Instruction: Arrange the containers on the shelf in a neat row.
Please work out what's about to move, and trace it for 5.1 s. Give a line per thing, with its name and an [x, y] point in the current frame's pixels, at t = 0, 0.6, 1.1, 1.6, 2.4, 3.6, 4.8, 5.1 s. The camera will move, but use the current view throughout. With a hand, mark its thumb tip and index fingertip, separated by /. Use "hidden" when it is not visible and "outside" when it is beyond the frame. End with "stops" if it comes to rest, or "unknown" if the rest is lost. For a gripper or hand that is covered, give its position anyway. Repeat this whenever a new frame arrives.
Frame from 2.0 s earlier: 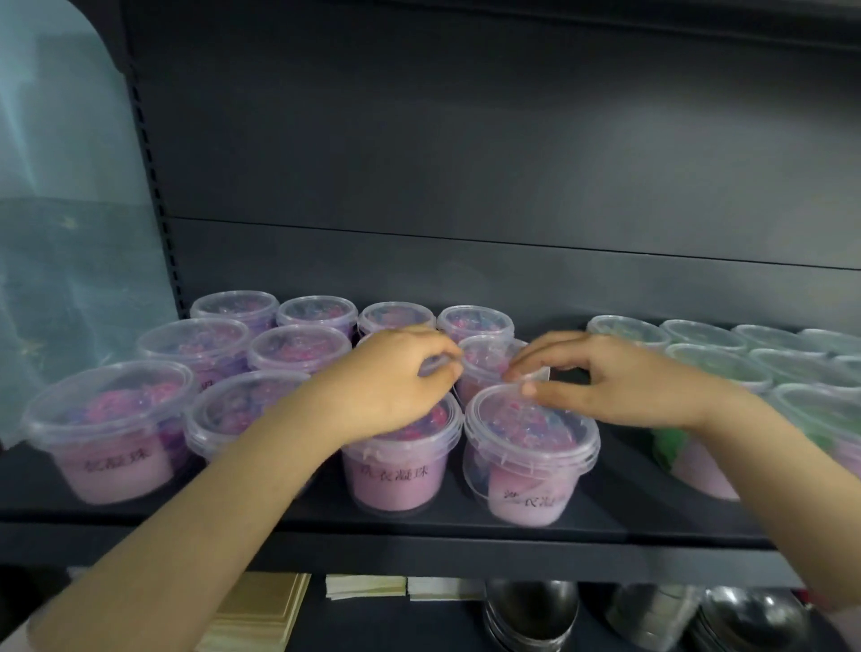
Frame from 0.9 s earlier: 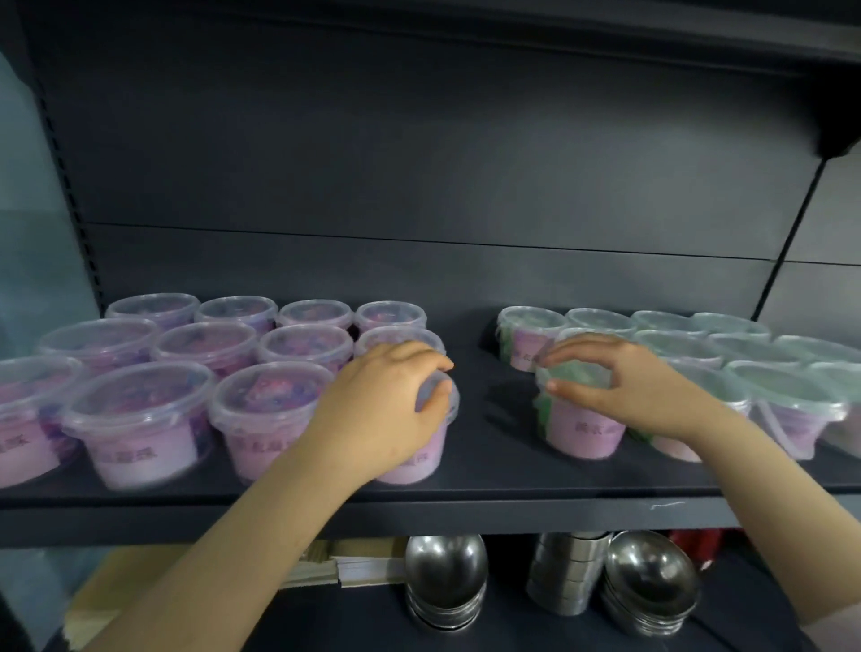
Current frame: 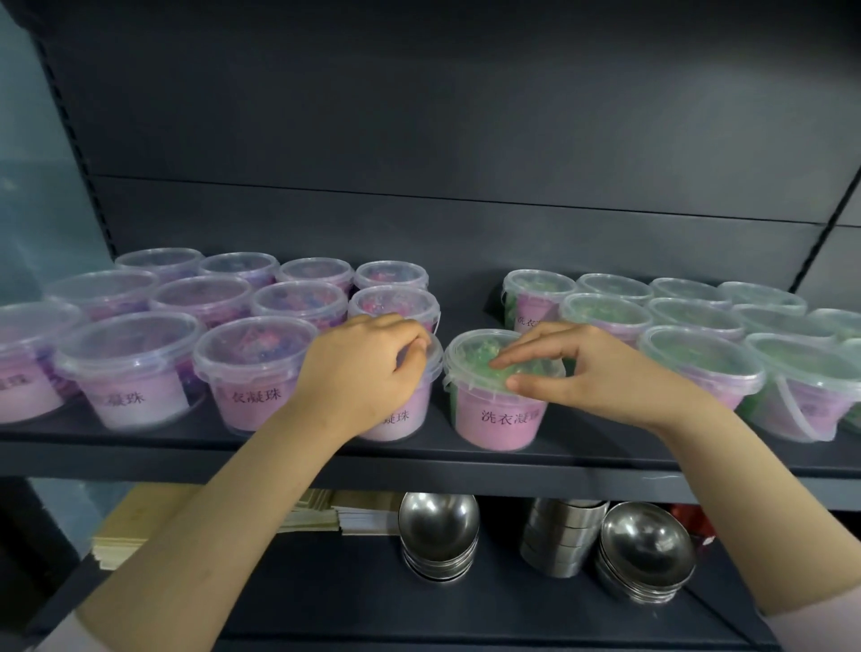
clear tub of green pods with pink label: [605, 319] [597, 334] [550, 332] [481, 319] [489, 311] stops
clear tub of green pods with pink label: [538, 297] [538, 297] [538, 297] [538, 297] [532, 301] [459, 285] [465, 282] [465, 282]
left hand: [411, 337]/[422, 343] [418, 287]/[436, 288] [417, 304]/[424, 296] [417, 305]/[425, 298] [419, 304]/[427, 295] [419, 304]/[426, 296] [407, 343]/[423, 342] [465, 337]/[480, 317]
right hand: [505, 386]/[486, 368] [571, 299]/[562, 289] [550, 310]/[553, 327] [480, 325]/[470, 312] [508, 263]/[503, 263] [461, 271]/[457, 280] [501, 389]/[481, 354] [563, 355]/[544, 326]

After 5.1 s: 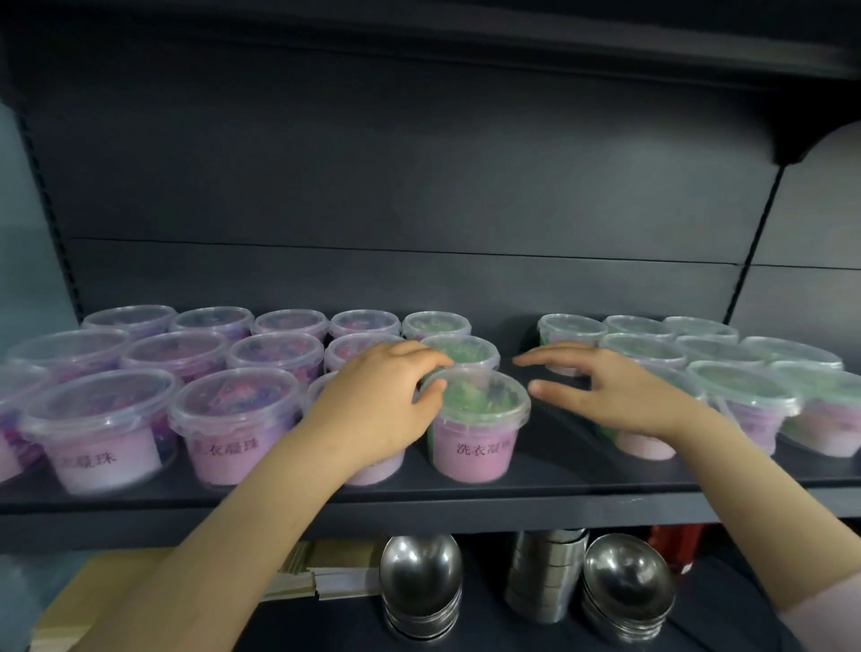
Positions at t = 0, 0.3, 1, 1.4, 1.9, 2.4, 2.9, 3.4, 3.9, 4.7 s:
clear tub of green pods with pink label: [652, 410] [660, 406] [619, 427] [590, 430] [583, 423] stops
clear tub of green pods with pink label: [643, 351] [643, 351] [643, 351] [643, 351] [643, 351] [640, 369] [577, 358] [534, 357] [547, 356] [547, 356]
clear tub of green pods with pink label: [570, 332] [570, 332] [570, 332] [570, 332] [570, 332] [570, 332] [570, 332] [570, 332] [574, 341] [504, 330]
left hand: [439, 377]/[452, 359] [525, 381]/[522, 379] [513, 393]/[521, 391] [515, 392]/[513, 397] [520, 389]/[517, 394] [487, 354]/[491, 356] [490, 355]/[494, 347] [490, 354]/[493, 348] [490, 354]/[494, 347] [491, 354]/[490, 356]
right hand: [529, 389]/[511, 364] [652, 384]/[640, 379] [619, 420]/[599, 402] [604, 424]/[583, 405] [589, 412]/[575, 395] [637, 347]/[633, 358] [578, 352]/[578, 369] [539, 369]/[522, 352] [573, 332]/[568, 330] [515, 334]/[502, 330]

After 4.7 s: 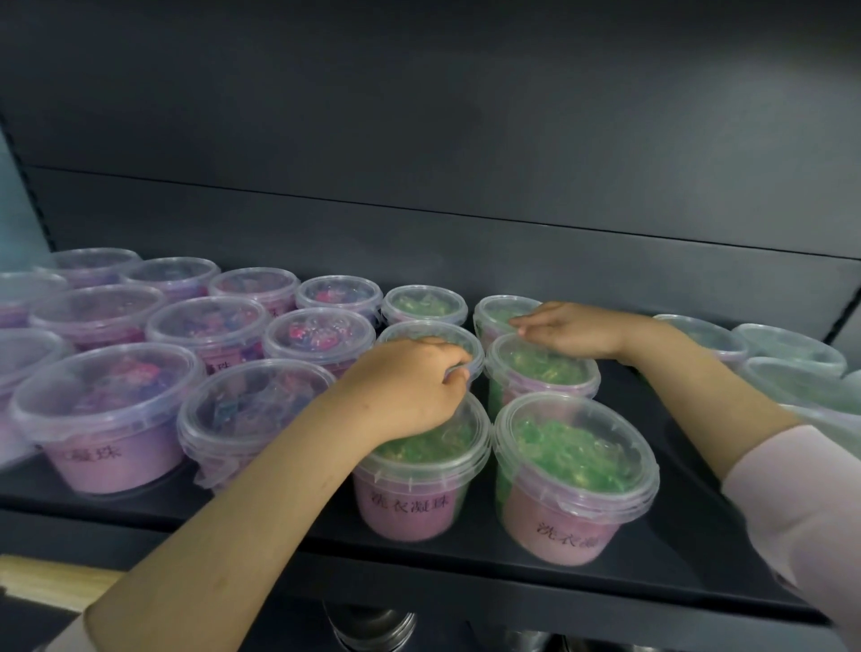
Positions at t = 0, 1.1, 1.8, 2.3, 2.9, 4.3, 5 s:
clear tub of green pods with pink label: [570, 476] [561, 487] [590, 499] stops
clear tub of green pods with pink label and handle: outside outside [857, 540] [808, 522] [754, 520] [719, 499] [719, 499]
clear tub of green pods with pink label: [700, 339] [700, 339] [700, 339] [700, 339] [700, 339] [705, 362] [591, 329]
left hand: [462, 361]/[468, 359] [477, 416]/[479, 419] [574, 432]/[583, 404] [614, 439]/[627, 431] [613, 437]/[632, 432] [600, 381]/[594, 359] [598, 383]/[592, 361]
right hand: [515, 329]/[504, 321] [587, 495]/[562, 454] [769, 459]/[742, 423] [819, 514]/[780, 477] [788, 524]/[743, 475] [691, 338]/[668, 348] [602, 330]/[593, 341]

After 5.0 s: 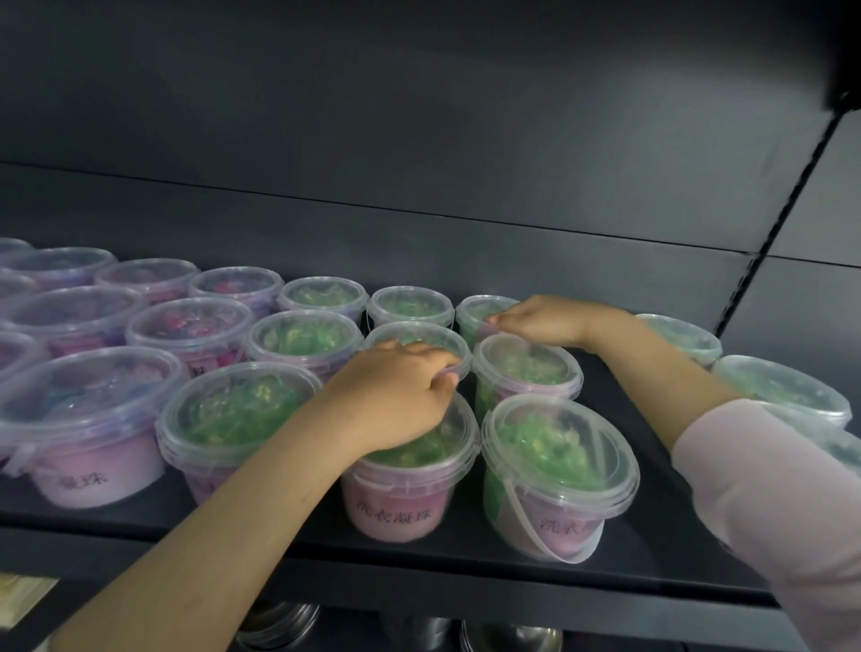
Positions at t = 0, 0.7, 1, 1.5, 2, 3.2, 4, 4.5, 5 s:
clear tub of green pods with pink label: [814, 433] [814, 433] [814, 433] [814, 433] [789, 492] [704, 496] stops
clear tub of green pods with pink label: [782, 390] [782, 390] [782, 390] [782, 390] [782, 390] [781, 418] [638, 389] [644, 386] [628, 381]
clear tub of green pods with pink label: [678, 339] [678, 339] [678, 339] [678, 339] [678, 339] [678, 339] [678, 339] [678, 339] [622, 334]
left hand: [452, 367]/[461, 346] [454, 368]/[457, 353] [453, 362]/[469, 347] [474, 432]/[492, 404] [616, 442]/[623, 437] [591, 366]/[589, 349] [570, 380]/[565, 364] stops
right hand: [485, 318]/[485, 330] [510, 347]/[507, 358] [562, 412]/[530, 386] [587, 483]/[558, 427] [832, 486]/[799, 467] [809, 389]/[783, 390] [657, 392]/[636, 390] [663, 393]/[641, 388] [635, 323]/[614, 333]

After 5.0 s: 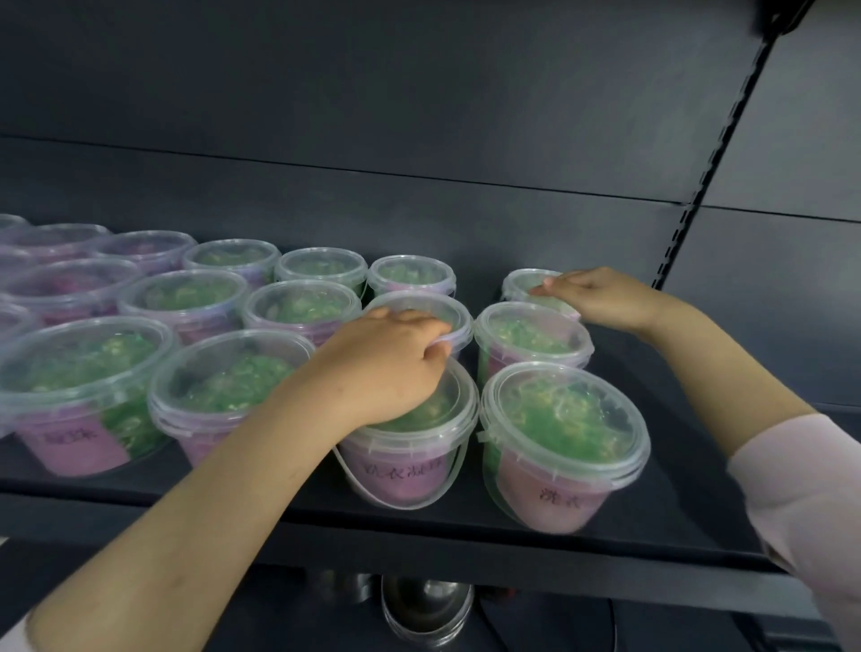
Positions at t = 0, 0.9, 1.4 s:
clear tub of green pods with pink label: [538, 292] [495, 289] [502, 291]
right hand: [539, 277]/[529, 291] [516, 285]/[500, 286] [522, 308]/[504, 318]

